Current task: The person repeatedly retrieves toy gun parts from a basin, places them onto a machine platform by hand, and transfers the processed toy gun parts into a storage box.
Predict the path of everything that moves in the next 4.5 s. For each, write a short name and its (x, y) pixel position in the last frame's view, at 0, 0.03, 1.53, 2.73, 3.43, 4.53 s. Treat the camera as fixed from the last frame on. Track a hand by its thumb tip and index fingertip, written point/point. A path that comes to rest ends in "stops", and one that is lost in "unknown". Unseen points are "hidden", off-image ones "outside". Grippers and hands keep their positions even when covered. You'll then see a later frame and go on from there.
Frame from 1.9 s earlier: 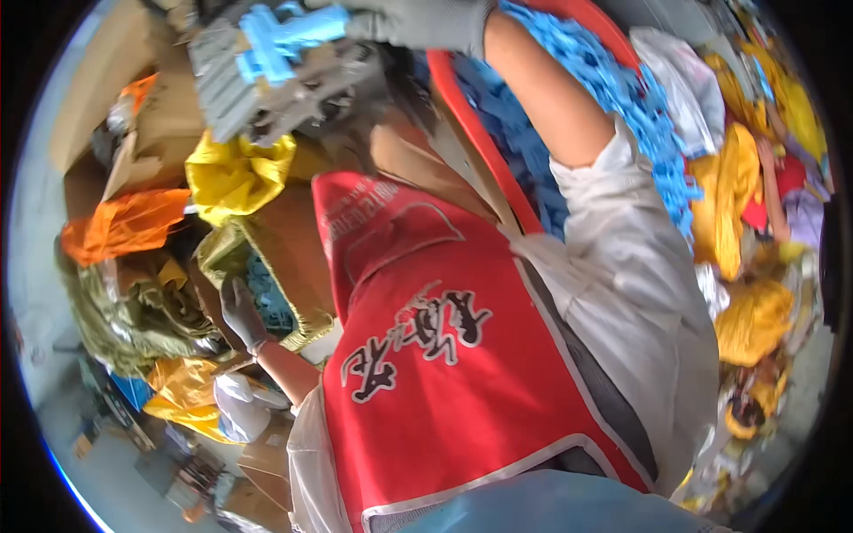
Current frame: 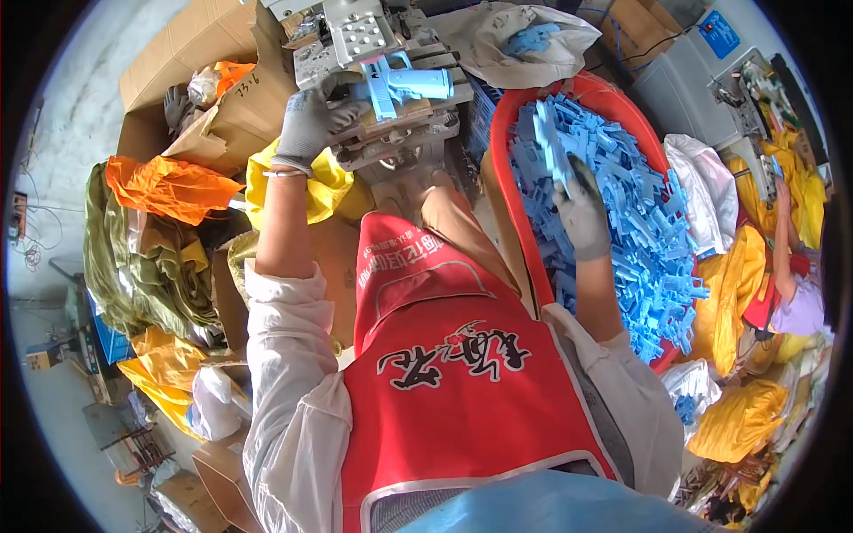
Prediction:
blue toy gun part: (552, 143) (550, 134) (396, 89) (396, 89) (249, 256) hidden
blue toy gun part: hidden hidden hidden (540, 183) (396, 80) (394, 83)
left hand: (360, 105)/(352, 81) (360, 104)/(352, 79) (314, 258)/(313, 249) (355, 111)/(349, 83) (242, 285)/(233, 278) (305, 243)/(309, 234)
right hand: (567, 175)/(565, 156) (568, 167)/(566, 147) (557, 222)/(560, 211) (568, 206)/(565, 191) (433, 84)/(420, 67) (566, 235)/(556, 218)

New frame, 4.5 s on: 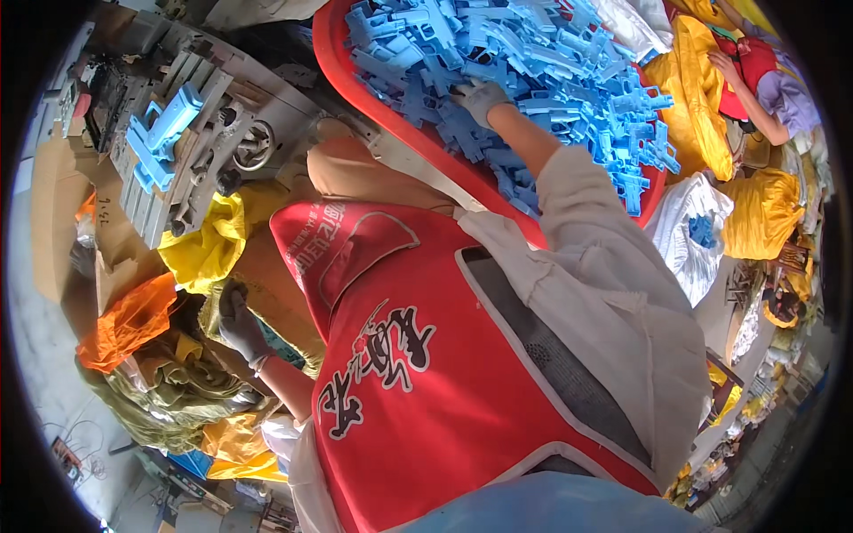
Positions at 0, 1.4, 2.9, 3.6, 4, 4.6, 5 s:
blue toy gun part: hidden (408, 41) (162, 138) (162, 138) (162, 138) (151, 141) (163, 309)
blue toy gun part: hidden hidden hidden hidden hidden (386, 30) (172, 117)
left hand: (232, 294)/(231, 282) (159, 176)/(138, 157) (247, 313)/(246, 304) (243, 303)/(241, 293) (217, 297)/(210, 288) (154, 174)/(141, 160) (182, 330)/(171, 329)
right hand: (475, 105)/(454, 95) (446, 74)/(434, 55) (390, 106)/(386, 98) (514, 74)/(528, 55) (500, 101)/(517, 73) (409, 59)/(400, 36) (200, 104)/(164, 103)

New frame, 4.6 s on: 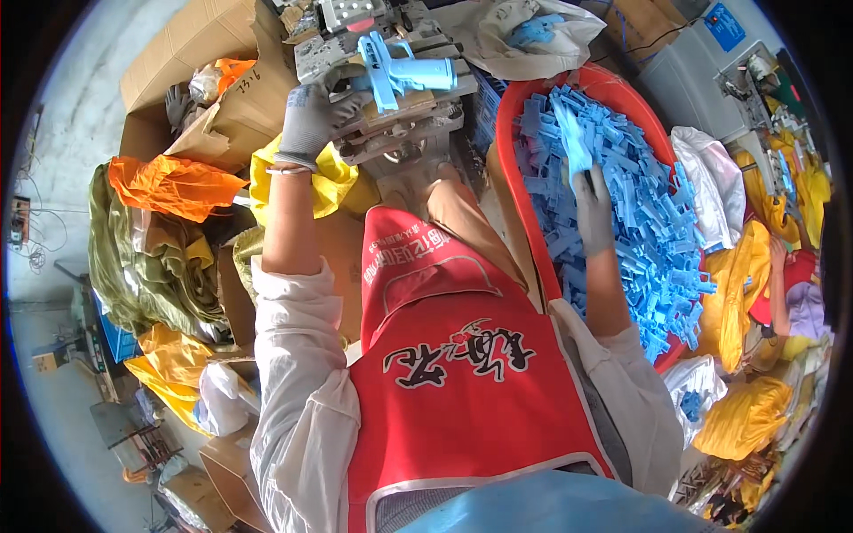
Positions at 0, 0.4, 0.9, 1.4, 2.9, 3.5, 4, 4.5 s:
blue toy gun part: (396, 72) (257, 195) hidden hidden hidden hidden hidden hidden
blue toy gun part: (573, 140) (408, 70) (384, 77) (384, 77) (401, 72) (282, 114) (296, 296) hidden
blue toy gun part: hidden hidden hidden hidden (550, 111) (410, 63) (397, 79) (397, 79)
left hand: (362, 94)/(357, 74) (249, 227)/(237, 218) (282, 262)/(279, 255) (316, 229)/(314, 222) (364, 93)/(358, 70) (267, 159)/(259, 144) (254, 299)/(248, 295) (304, 248)/(303, 240)
right hand: (577, 170)/(577, 149) (440, 85)/(422, 57) (457, 135)/(452, 110) (570, 207)/(572, 194) (572, 154)/(574, 132) (459, 73)/(449, 49) (520, 103)/(517, 80) (556, 209)/(572, 197)

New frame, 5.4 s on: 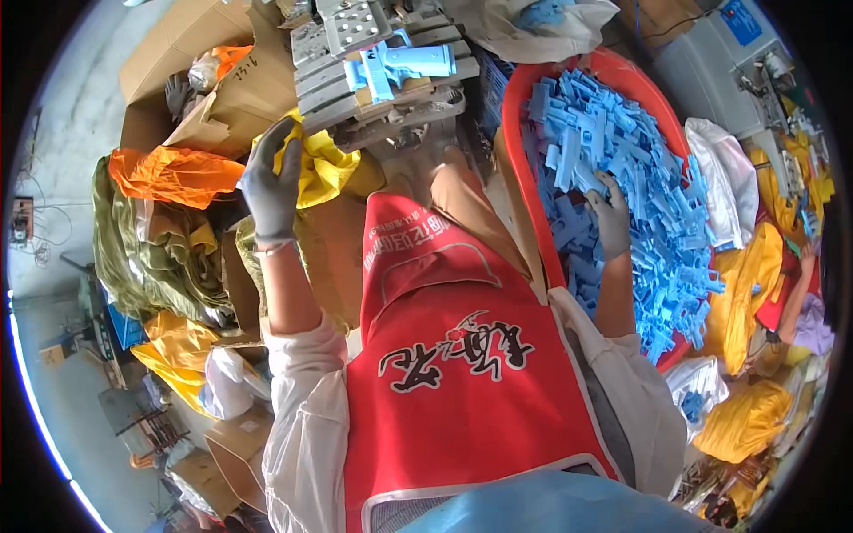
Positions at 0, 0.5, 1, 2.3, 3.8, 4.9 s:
blue toy gun part: (393, 65) (378, 53) (263, 261) hidden hidden hidden
blue toy gun part: (574, 164) (529, 72) (399, 59) (346, 62) (346, 62) hidden
blue toy gun part: hidden hidden hidden (565, 215) (390, 51) (349, 51)
left hand: (296, 139)/(288, 123) (341, 88)/(337, 62) (247, 283)/(241, 278) (307, 222)/(308, 213) (255, 294)/(248, 288) (299, 233)/(298, 225)
right hand: (591, 194)/(594, 175) (556, 106)/(552, 81) (433, 67)/(417, 47) (585, 226)/(585, 208) (429, 59)/(410, 40) (586, 197)/(598, 194)

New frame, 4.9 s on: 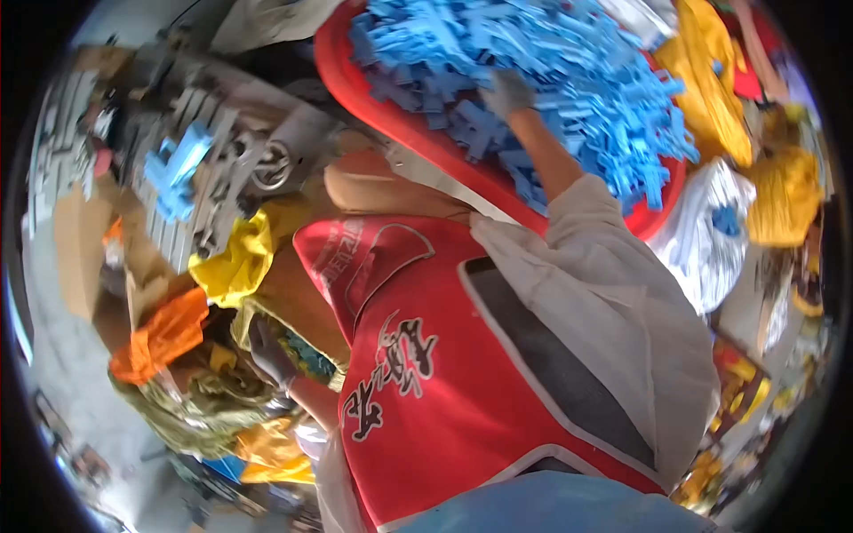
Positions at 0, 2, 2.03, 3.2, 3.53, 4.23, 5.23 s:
blue toy gun part: (176, 169) (177, 240) (180, 259) hidden hidden hidden hidden
blue toy gun part: hidden (318, 40) (283, 47) (178, 180) (178, 180) (178, 180) hidden
blue toy gun part: hidden hidden hidden hidden hidden (442, 73) (176, 181)
left hand: (263, 325)/(259, 317) (176, 304)/(163, 300) (182, 317)/(171, 314) (259, 314)/(252, 307) (262, 322)/(255, 314) (179, 255)/(161, 245) (266, 369)/(265, 363)
right hand: (470, 90)/(480, 77) (386, 31)/(371, 16) (354, 28)/(337, 12) (452, 121)/(453, 107) (453, 104)/(447, 96) (485, 85)/(472, 69) (195, 155)/(176, 123)

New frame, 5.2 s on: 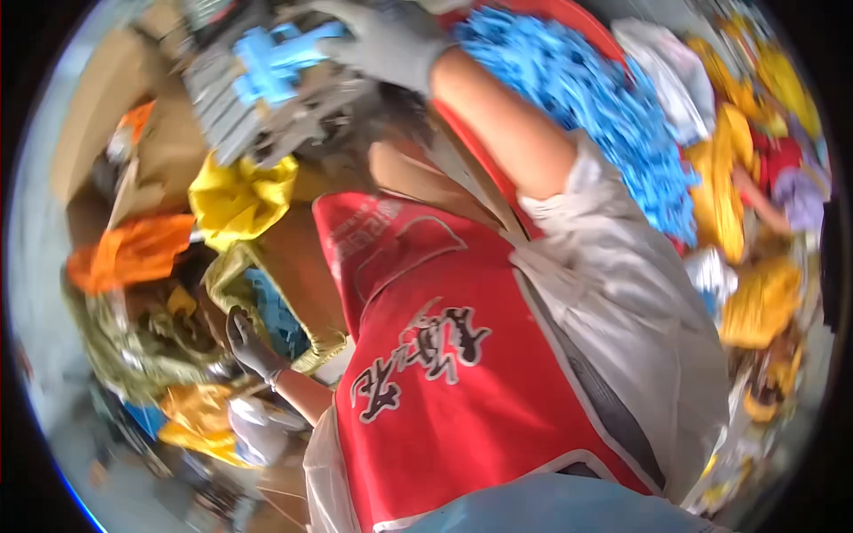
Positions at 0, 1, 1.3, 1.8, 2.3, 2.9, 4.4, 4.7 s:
blue toy gun part: (280, 60) (282, 64) (282, 64) (287, 59) (201, 164) hidden hidden hidden
blue toy gun part: hidden hidden (534, 141) (537, 123) (312, 34) (281, 64) stops
left hand: (236, 315)/(235, 309) (275, 247)/(270, 236) (239, 205)/(236, 190) (251, 99)/(238, 75) (202, 210)/(185, 200) (244, 284)/(236, 275) (227, 132)/(220, 111) (255, 97)/(243, 79)
right hand: (321, 47)/(318, 8) (528, 163)/(534, 137) (546, 160)/(546, 135) (554, 130)/(558, 110) (382, 24)/(367, 0) (381, 28)/(364, 4) (537, 118)/(511, 128) (533, 123)/(521, 112)

